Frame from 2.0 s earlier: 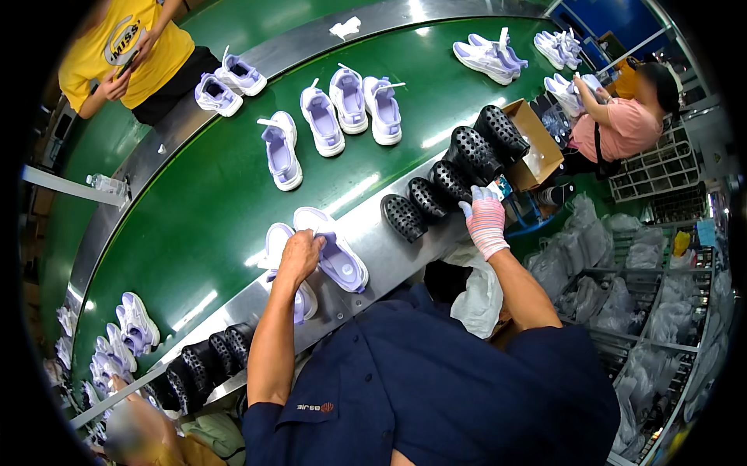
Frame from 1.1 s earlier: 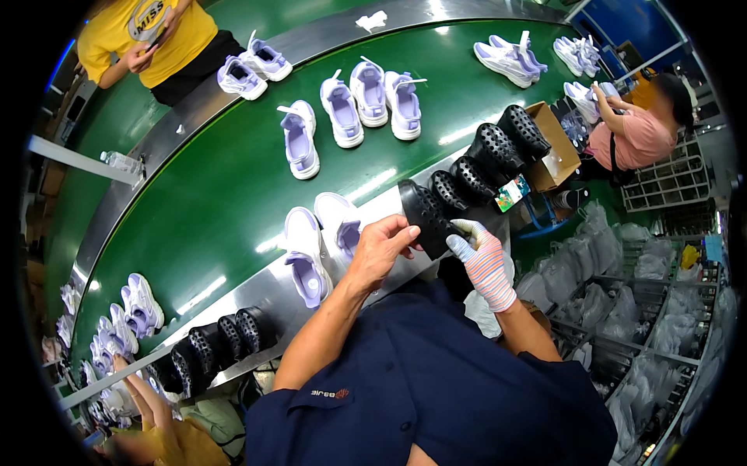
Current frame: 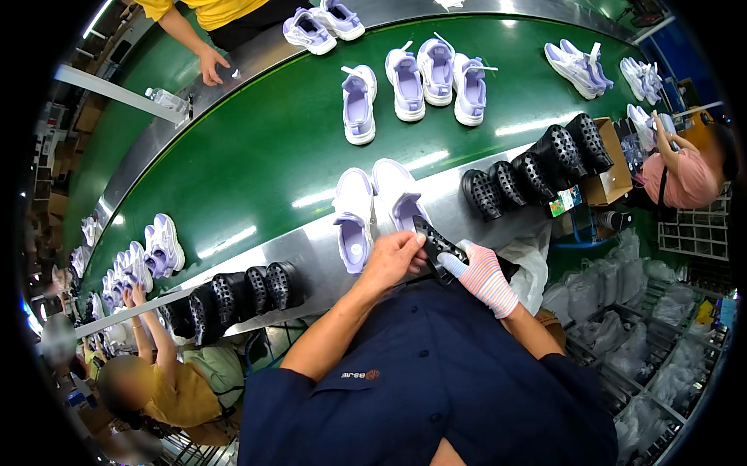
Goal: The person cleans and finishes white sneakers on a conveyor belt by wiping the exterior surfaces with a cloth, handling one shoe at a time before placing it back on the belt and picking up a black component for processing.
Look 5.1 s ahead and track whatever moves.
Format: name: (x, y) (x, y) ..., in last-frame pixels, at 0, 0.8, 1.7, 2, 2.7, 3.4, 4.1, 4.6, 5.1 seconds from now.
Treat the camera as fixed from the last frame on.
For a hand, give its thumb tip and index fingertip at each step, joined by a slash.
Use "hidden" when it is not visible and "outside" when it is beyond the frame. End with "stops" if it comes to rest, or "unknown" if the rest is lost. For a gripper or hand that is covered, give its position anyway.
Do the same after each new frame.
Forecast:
white and lavender sneaker: (354, 218) (354, 218) (369, 209) (373, 209) (373, 209) (367, 204) (364, 212) (361, 213) (336, 212)
white and lavender sneaker: (400, 199) (404, 195) (407, 198) (395, 210) (401, 201) (401, 201) (401, 201) (413, 201) (378, 214)
black perforated shoe insert: (439, 247) (421, 211) (422, 207) hidden hidden hidden hidden (430, 205) (372, 203)
black perforated shoe insert: (229, 296) (229, 296) (229, 296) (229, 296) (369, 273) (393, 219) (383, 221) (376, 223) (342, 211)
left hand: (418, 234)/(415, 230) (412, 201)/(412, 178) (403, 257)/(389, 247) (247, 312)/(228, 317) (344, 254)/(332, 237) (383, 214)/(380, 207) (369, 215)/(365, 209) (405, 256)/(397, 233) (387, 248)/(373, 233)
right hand: (441, 258)/(459, 256) (423, 229)/(427, 209) (418, 212)/(431, 204) (422, 220)/(422, 208) (364, 286)/(351, 275) (403, 234)/(410, 226) (391, 229)/(391, 222) (435, 211)/(443, 200) (383, 197)/(387, 200)

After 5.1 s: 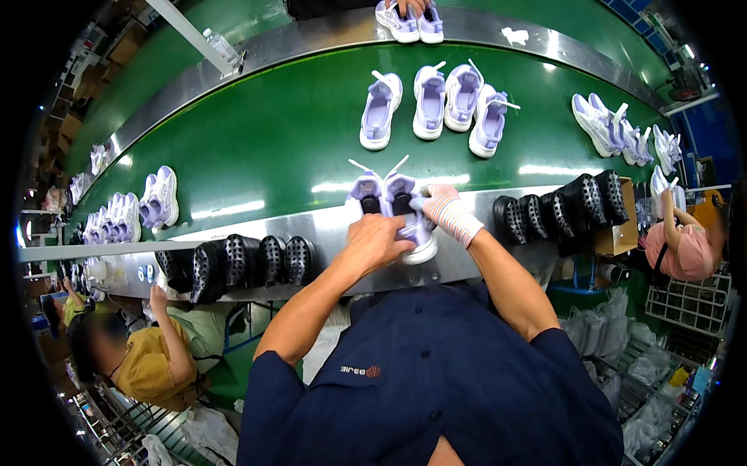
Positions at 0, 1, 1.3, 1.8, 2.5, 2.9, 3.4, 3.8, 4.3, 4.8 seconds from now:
white and lavender sneaker: (366, 204) (230, 171) stops
white and lavender sneaker: (407, 216) (272, 158) stops
white and lavender sneaker: (381, 111) (384, 92) (382, 107) (413, 209) (417, 227) (417, 227) (417, 227) (417, 227) (423, 222) (424, 224)
white and lavender sneaker: (428, 101) (428, 101) (420, 101) (453, 204) (468, 203) (468, 203) (468, 197) (465, 205) (456, 212) (458, 211)
white and lavender sneaker: (489, 120) (534, 105) (535, 128) stops
black perforated shoe insert: (370, 205) hidden hidden hidden hidden hidden hidden hidden hidden (215, 183)
black perforated shoe insert: (557, 214) (557, 214) (557, 214) (557, 214) (545, 227) (500, 248) (482, 224) (472, 212) hidden hidden
left hand: (409, 250)/(398, 233) (383, 140)/(400, 126) (437, 145)/(420, 137) (448, 255)/(435, 249) (502, 245)/(499, 205) (496, 229)/(483, 201) (474, 211)/(478, 206) (469, 223)/(458, 188) (424, 240)/(411, 228) (258, 281)/(235, 281)
right hand: (414, 201)/(416, 205) (518, 125)/(521, 121) (498, 133)/(502, 125) (509, 237)/(515, 231) (560, 254)/(566, 242) (504, 269)/(506, 270) (472, 229)/(477, 225) (475, 220)/(484, 215) (466, 225)/(475, 224) (452, 250)/(456, 245)

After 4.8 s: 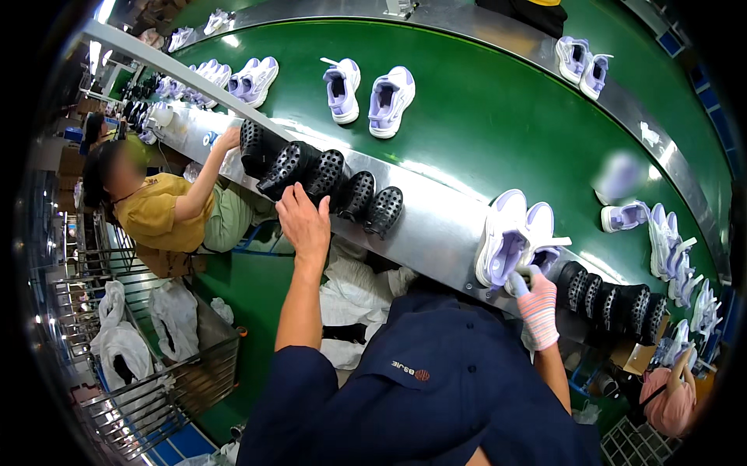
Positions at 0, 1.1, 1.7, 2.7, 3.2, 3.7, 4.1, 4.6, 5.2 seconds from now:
white and lavender sneaker: (502, 238) (510, 230) (495, 230) (493, 233) (500, 227) (495, 201) (493, 126) (486, 127) (486, 127)
white and lavender sneaker: (536, 245) (543, 249) (543, 249) (543, 249) (539, 250) (524, 224) (522, 147) (516, 142) (516, 142)
white and lavender sneaker: (617, 177) (617, 177) (617, 177) (617, 177) (617, 177) (617, 177) (609, 167) (583, 202) (555, 246)
white and lavender sneaker: (624, 217) (624, 217) (624, 217) (624, 217) (624, 217) (624, 217) (622, 201) (620, 219) (634, 273)
black perforated shoe insert: hidden hidden hidden hidden (541, 260) (522, 215) (523, 142) stops
black perforated shoe insert: (324, 175) (507, 276) hidden (491, 241) (492, 224) (493, 206) (495, 131) (490, 123) (490, 123)
left hand: (322, 197)/(301, 184) (508, 242)/(503, 226) (508, 240)/(515, 232) (474, 251)/(484, 222) (476, 268)/(494, 254) (498, 253)/(500, 240) (508, 174)/(512, 161) (560, 205)/(560, 169) (490, 225)/(499, 211)
right hand: (513, 275)/(517, 274) (508, 294)/(521, 304) (502, 262)/(505, 261) (496, 254)/(507, 252) (533, 278)/(550, 272) (566, 243)/(582, 234) (580, 185)/(590, 188) (563, 235)/(567, 240) (593, 325)/(609, 332)

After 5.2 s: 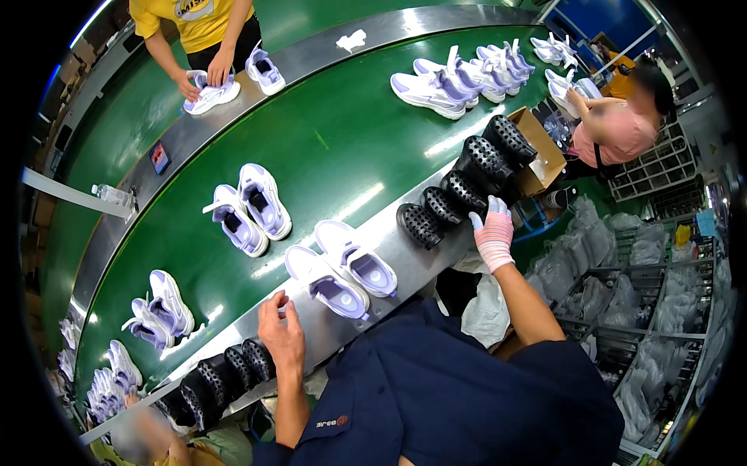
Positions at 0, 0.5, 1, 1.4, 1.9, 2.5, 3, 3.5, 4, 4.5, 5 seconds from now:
white and lavender sneaker: (327, 283) (327, 283) (327, 283) (327, 283) (319, 271) (338, 255) (338, 255) (338, 255) (338, 255) (337, 254) (334, 266)
white and lavender sneaker: (355, 257) (355, 257) (346, 252) (362, 241) (373, 238) (380, 229) stops
black perforated shoe insert: (463, 192) (416, 263) (387, 276) (375, 251) (380, 246) hidden hidden hidden (370, 260) stops
black perforated shoe insert: (240, 367) (240, 367) (240, 367) (240, 367) (240, 367) (231, 368) (247, 332) (344, 321) (370, 306) (361, 268) (352, 272)
left hand: (292, 305)/(283, 291) (399, 273)/(381, 242) (355, 258)/(346, 246) (363, 248)/(353, 223) (369, 287)/(342, 271) (259, 362)/(246, 362) (283, 347)/(256, 346) (321, 288)/(324, 285) (345, 274)/(349, 272) (341, 256)/(336, 250) (338, 268)/(336, 266)
right hand: (472, 215)/(490, 199) (445, 277)/(447, 253) (403, 287)/(421, 279) (382, 266)/(390, 252) (392, 250)/(395, 244) (396, 290)/(405, 283) (319, 314)/(316, 294) (361, 324)/(365, 294) (381, 321)/(401, 302) (384, 279)/(395, 272) (373, 270)/(380, 267)

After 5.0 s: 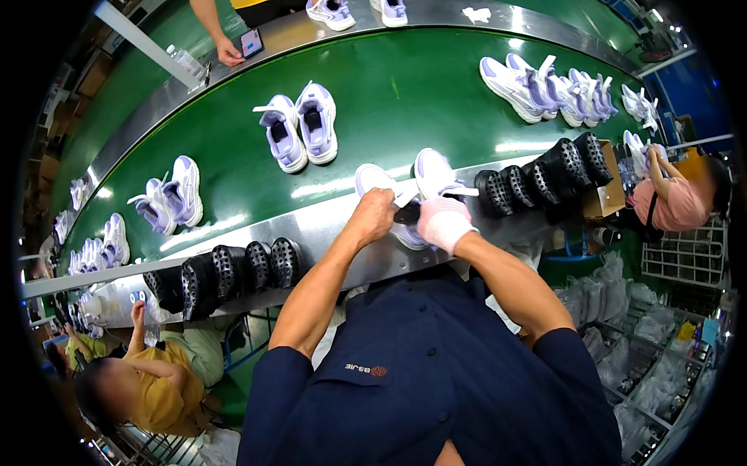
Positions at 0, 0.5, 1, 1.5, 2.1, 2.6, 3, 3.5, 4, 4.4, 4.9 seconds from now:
white and lavender sneaker: (386, 204) (393, 206) (403, 212) (403, 211) (404, 206) (407, 209) (403, 204) (404, 211) (406, 225) (404, 230) (402, 239)
left hand: (391, 207)/(388, 205) (394, 210)/(388, 206) (404, 203)/(397, 203) (407, 237)/(392, 202) (391, 225)/(385, 208) (397, 230)/(395, 206) (410, 233)/(412, 223) (399, 245)/(388, 234) (366, 248)/(378, 209) (367, 239)/(393, 207) (371, 242)/(394, 207)
right hand: (426, 222)/(432, 223) (439, 227)/(444, 229) (416, 232)/(419, 228) (414, 230)/(428, 226) (415, 214)/(404, 200) (421, 202)/(417, 197) (421, 192)/(421, 199) (421, 204)/(415, 204) (429, 246)/(427, 241) (421, 247)/(420, 242) (414, 248)/(419, 242)

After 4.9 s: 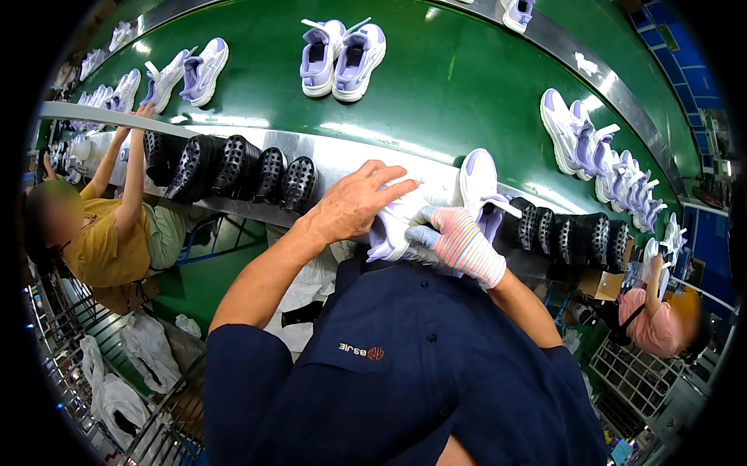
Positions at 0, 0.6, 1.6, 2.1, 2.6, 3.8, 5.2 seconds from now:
white and lavender sneaker: (404, 218) (398, 232) (400, 233) (400, 240) (406, 239) (402, 232) (401, 177)
left hand: (371, 205)/(414, 182) (368, 219)/(416, 194) (367, 232)/(389, 202) (373, 233)/(395, 207) (378, 232)/(403, 209) (379, 222)/(410, 199) (396, 206)/(402, 197)
right hand: (411, 233)/(418, 229) (399, 238)/(423, 235) (404, 249)/(412, 238) (403, 254)/(413, 247) (410, 275)/(416, 264) (408, 246)/(423, 242) (422, 221)/(430, 223)

